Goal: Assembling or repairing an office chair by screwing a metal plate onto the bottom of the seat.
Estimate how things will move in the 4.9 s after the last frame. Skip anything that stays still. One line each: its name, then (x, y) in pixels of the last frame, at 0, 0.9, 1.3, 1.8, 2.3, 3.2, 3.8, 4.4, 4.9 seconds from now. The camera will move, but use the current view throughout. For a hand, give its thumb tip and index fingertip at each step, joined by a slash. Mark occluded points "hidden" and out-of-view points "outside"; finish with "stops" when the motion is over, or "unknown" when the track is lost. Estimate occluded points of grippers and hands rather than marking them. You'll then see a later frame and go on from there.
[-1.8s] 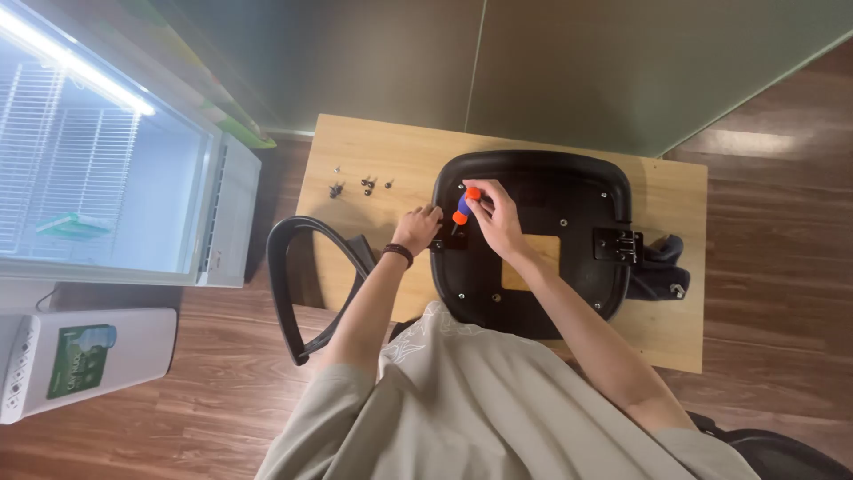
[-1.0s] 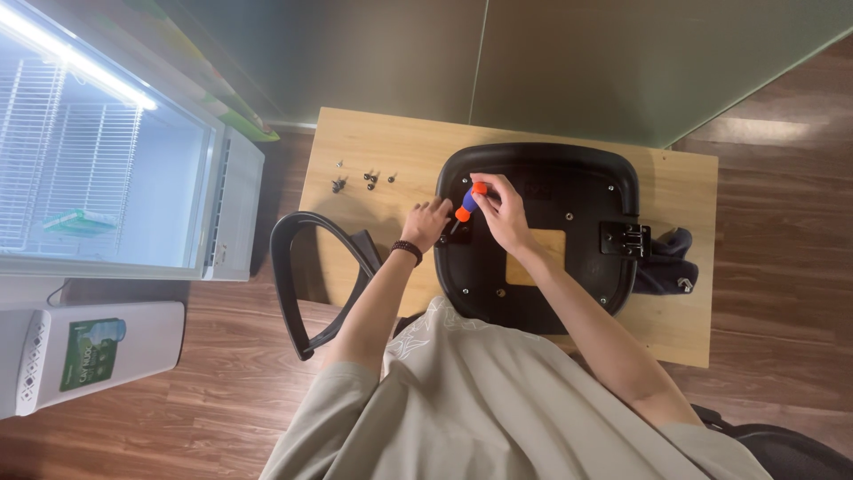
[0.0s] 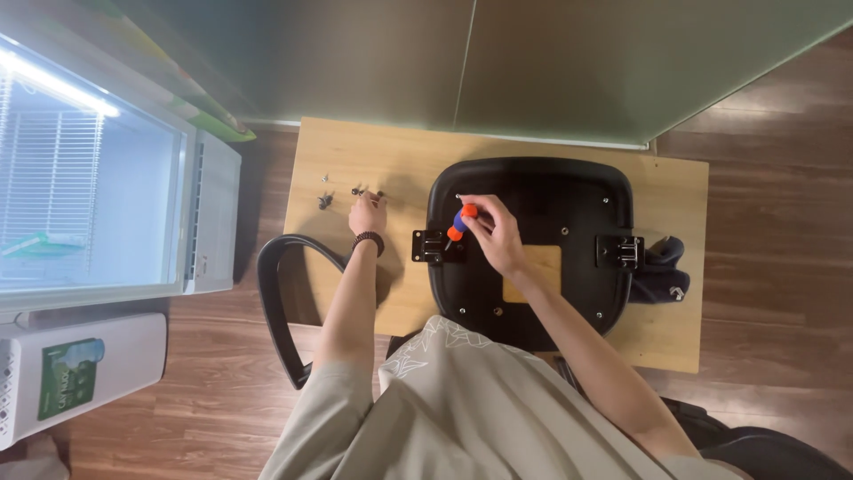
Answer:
orange and blue screwdriver: (460, 224) (453, 225) (450, 247) (450, 252) (451, 253) (451, 254) (437, 260) (438, 259) (444, 258)
left hand: (384, 199)/(378, 202) (404, 229)/(405, 224) (452, 284)/(438, 270) (451, 290)/(431, 254) stops
right hand: (467, 217)/(463, 201) (458, 221)/(457, 203) (449, 242)/(445, 223) (448, 247)/(443, 228) (447, 248)/(444, 228) (447, 249)/(445, 232) (429, 259)/(430, 249) (428, 267)/(429, 256) (435, 245)/(431, 234)

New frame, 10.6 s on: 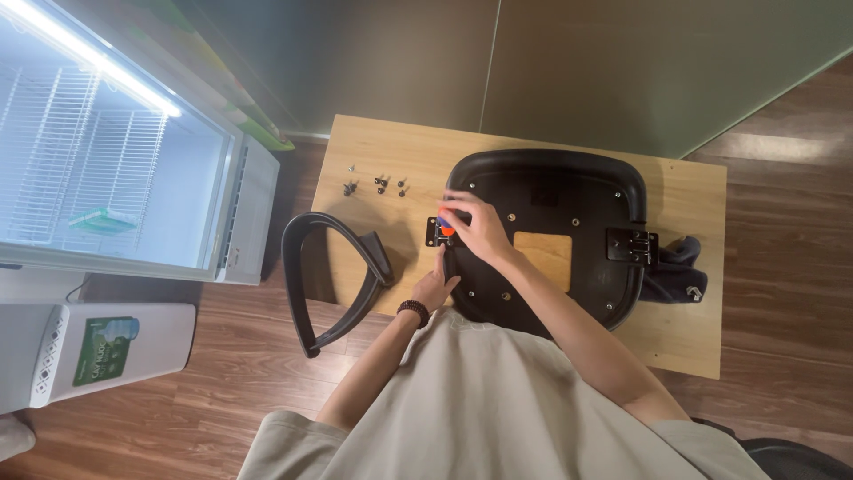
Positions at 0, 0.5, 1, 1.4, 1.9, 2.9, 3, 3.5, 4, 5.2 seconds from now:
orange and blue screwdriver: (445, 223) (445, 222) (446, 220) (442, 217) (445, 210) (450, 204) (451, 203) (453, 206) (456, 205) (433, 217)
left hand: (459, 279)/(438, 243) (458, 278)/(438, 243) (459, 277)/(438, 241) (458, 276)/(437, 240) (461, 233)/(444, 190) (438, 256)/(427, 226) (443, 267)/(432, 240) (461, 287)/(436, 240) stops
right hand: (443, 213)/(442, 203) (442, 216)/(444, 203) (440, 216)/(442, 202) (446, 210)/(443, 196) (441, 223)/(435, 202) (445, 207)/(453, 189) (447, 207)/(454, 188) (446, 210)/(456, 188) (447, 204)/(463, 188) (433, 223)/(422, 196)

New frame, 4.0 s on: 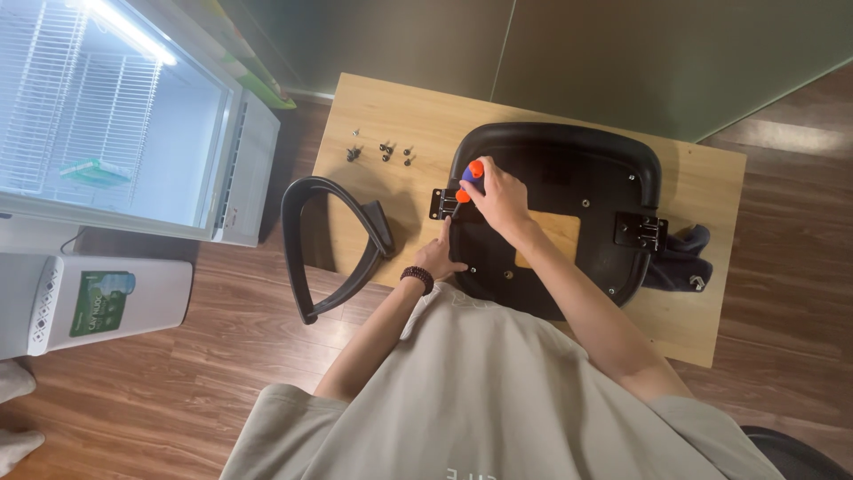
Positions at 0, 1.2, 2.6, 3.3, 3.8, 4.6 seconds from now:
orange and blue screwdriver: (469, 183) (444, 194) (445, 199) (443, 194) (446, 196) (451, 195)
right hand: (460, 181)/(478, 165) (444, 200)/(434, 171) (441, 196)/(439, 184) (438, 191)/(436, 179) (443, 189)/(436, 179) (453, 184)/(443, 177)

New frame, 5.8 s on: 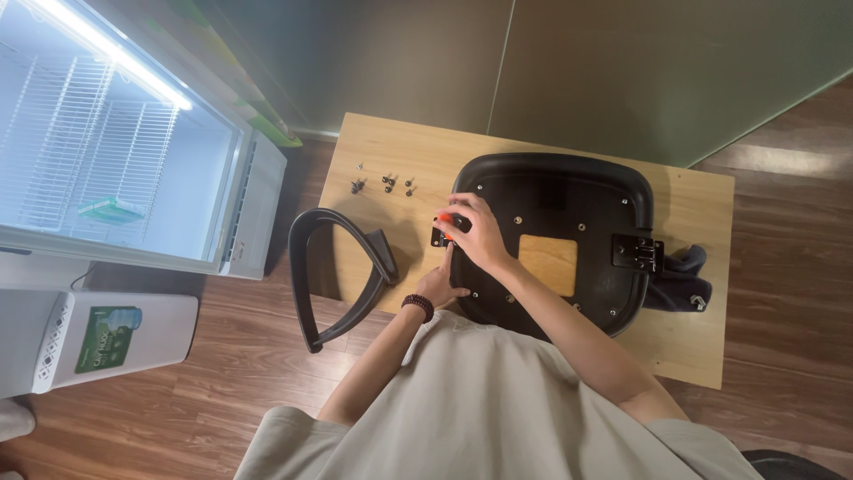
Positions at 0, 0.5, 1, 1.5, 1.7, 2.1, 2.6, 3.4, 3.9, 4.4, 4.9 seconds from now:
orange and blue screwdriver: (448, 225) (456, 222) (451, 219) (449, 224) (453, 224) (456, 221) (456, 220) hidden hidden hidden (517, 259)
black metal hinge bracket: (445, 235) (445, 235) (445, 235) (445, 235) (445, 235) (445, 235) (446, 231) (446, 226) (445, 224) (447, 205) (445, 219)
left hand: (469, 295)/(448, 241) (468, 295)/(448, 241) (469, 295)/(448, 241) (470, 297)/(450, 242) (469, 299)/(449, 243) (467, 274)/(445, 238) (459, 245)/(453, 229) (456, 238)/(452, 232) (423, 201)/(424, 201) (419, 188)/(419, 183) (425, 193)/(424, 178)
right hand: (437, 225)/(441, 214) (450, 215)/(447, 204) (452, 214)/(448, 193) (445, 222)/(443, 209) (449, 219)/(448, 209) (455, 218)/(446, 202) (458, 218)/(447, 203) (465, 249)/(460, 222) (465, 250)/(465, 234) (467, 253)/(465, 234) (466, 263)/(461, 224)

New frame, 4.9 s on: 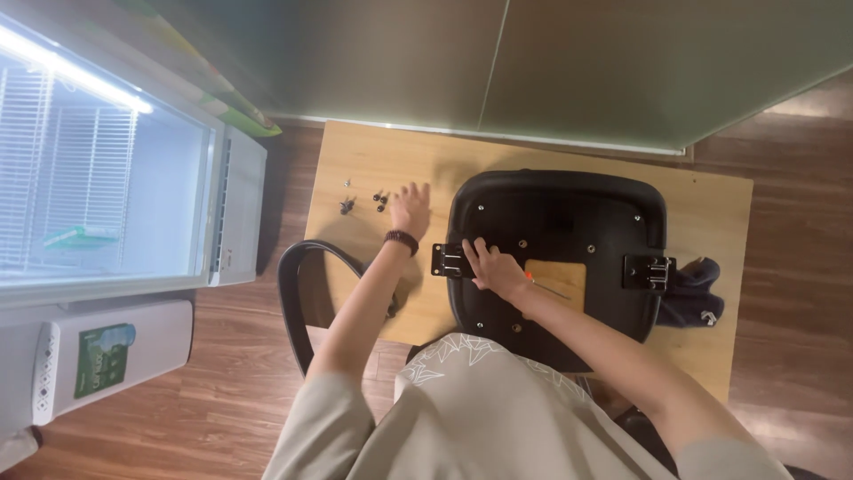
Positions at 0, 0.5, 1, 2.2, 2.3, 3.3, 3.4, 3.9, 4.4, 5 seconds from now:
orange and blue screwdriver: (528, 276) (523, 283) (519, 291) (522, 301) (521, 302) (522, 302) (520, 301) (515, 301) (507, 300) (529, 294)
black metal hinge bracket: (454, 261) (451, 277) (364, 284) (325, 288) (326, 289) (330, 282) (331, 282) (329, 289) (324, 291) (358, 293)
left hand: (426, 207)/(424, 190) (462, 290)/(457, 250) (369, 275)/(365, 264) (347, 285)/(319, 284) (352, 287)/(315, 284) (359, 289)/(316, 286) (359, 289)/(318, 286) (340, 280)/(308, 274) (345, 281)/(311, 266) (441, 279)/(404, 230)
right hand: (475, 281)/(467, 241) (465, 289)/(466, 248) (473, 273)/(483, 251) (489, 277)/(489, 273) (489, 278)/(489, 273) (489, 278)/(488, 273) (489, 277)/(488, 273) (493, 282)/(492, 267) (498, 274)/(506, 256) (522, 270)/(533, 261)

